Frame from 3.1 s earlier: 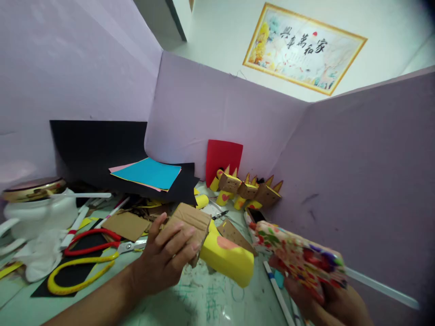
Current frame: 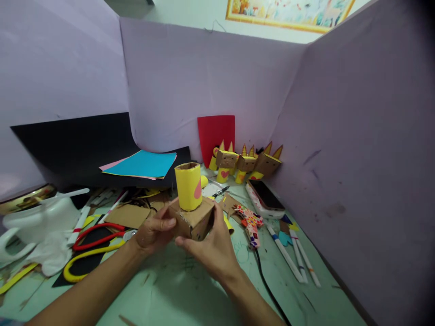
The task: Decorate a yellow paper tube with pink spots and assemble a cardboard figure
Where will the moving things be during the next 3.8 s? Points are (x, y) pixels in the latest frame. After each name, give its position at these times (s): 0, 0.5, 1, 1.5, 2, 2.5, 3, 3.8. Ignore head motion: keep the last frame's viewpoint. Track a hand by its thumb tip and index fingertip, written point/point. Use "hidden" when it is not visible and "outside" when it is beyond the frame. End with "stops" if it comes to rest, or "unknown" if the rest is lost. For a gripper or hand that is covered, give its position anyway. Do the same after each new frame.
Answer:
cardboard figure with yellow tube body: (191, 205) (193, 205) (195, 212) (194, 216) (195, 218) stops
left hand: (178, 216)/(194, 197) (188, 161)/(192, 158) (202, 176)/(205, 177) (206, 181)/(206, 188) (209, 184)/(208, 189) (210, 185)/(209, 190) stops
right hand: (177, 237)/(202, 198) (187, 231)/(208, 202) (189, 230)/(206, 208) (188, 235)/(207, 209) (186, 238)/(206, 210) (187, 237)/(207, 211) (190, 234)/(208, 212) (189, 232)/(207, 211)

